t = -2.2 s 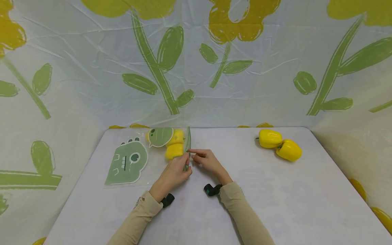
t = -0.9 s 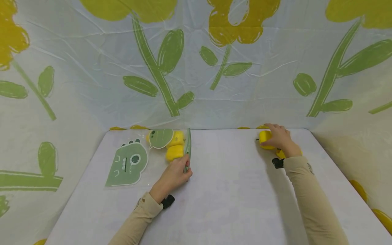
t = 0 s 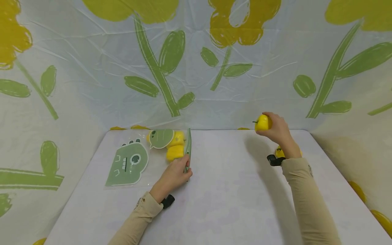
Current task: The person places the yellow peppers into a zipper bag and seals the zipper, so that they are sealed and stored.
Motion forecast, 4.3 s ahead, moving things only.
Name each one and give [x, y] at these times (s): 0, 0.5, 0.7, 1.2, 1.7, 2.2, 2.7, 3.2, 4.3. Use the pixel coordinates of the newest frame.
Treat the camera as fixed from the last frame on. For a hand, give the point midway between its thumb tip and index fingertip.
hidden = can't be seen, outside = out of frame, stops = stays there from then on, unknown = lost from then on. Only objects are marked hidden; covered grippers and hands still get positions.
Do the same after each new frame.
yellow bell pepper: [263, 125] [249, 117] [241, 120] [213, 138] [200, 149] [199, 151] [197, 151] [193, 152] [184, 154]
right hand: [263, 122] [251, 112] [244, 116] [215, 136] [203, 150] [203, 152] [201, 153] [200, 153] [199, 157]

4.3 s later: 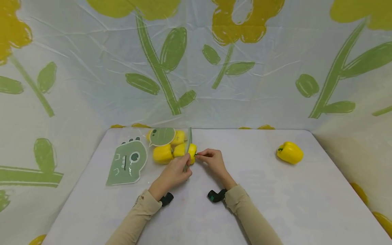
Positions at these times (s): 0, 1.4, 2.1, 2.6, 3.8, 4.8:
yellow bell pepper: [185, 153] [171, 149] stops
yellow bell pepper: [290, 153] [290, 153] [290, 153] [290, 153] [287, 152] [261, 137]
right hand: [199, 156] [190, 153] [196, 151] [248, 131] [287, 148] [266, 130]

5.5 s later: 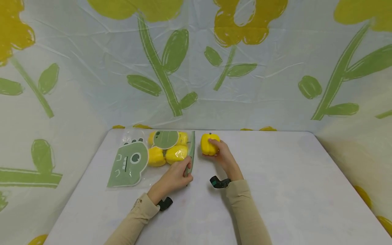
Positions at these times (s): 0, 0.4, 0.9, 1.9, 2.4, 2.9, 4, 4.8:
yellow bell pepper: [210, 144] [200, 148] [197, 150] [192, 150] [189, 151] [187, 151] [181, 152] [183, 154]
right hand: [212, 139] [201, 144] [195, 147] [199, 143] [197, 146] [196, 149] [192, 145] [190, 147]

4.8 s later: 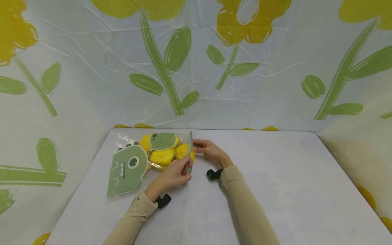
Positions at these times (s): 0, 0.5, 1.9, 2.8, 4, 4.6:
left hand: [190, 172] [193, 174] [199, 172] [198, 180] stops
right hand: [192, 146] [199, 149] [199, 148] [204, 171] [203, 185] [202, 184]

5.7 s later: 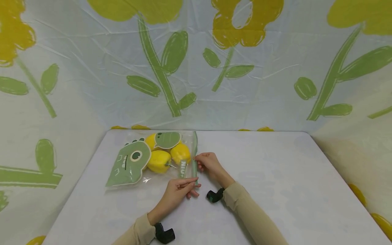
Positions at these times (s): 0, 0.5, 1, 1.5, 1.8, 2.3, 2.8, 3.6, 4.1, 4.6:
right hand: [196, 161] [195, 155] [196, 156] [196, 155] [196, 147] [198, 137] [196, 134] [199, 157] stops

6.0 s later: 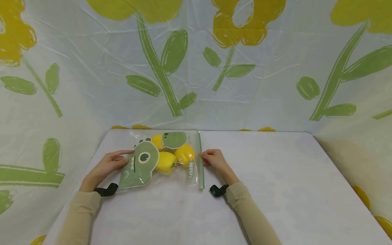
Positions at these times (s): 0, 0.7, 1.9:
clear zipper bag with green dinosaur print: [162, 160] [200, 159] [201, 158]
yellow bell pepper: [165, 163] [203, 161] [204, 161]
yellow bell pepper: [185, 155] [221, 154] [223, 154]
left hand: [130, 157] [166, 155] [167, 153]
right hand: [201, 157] [237, 156] [238, 156]

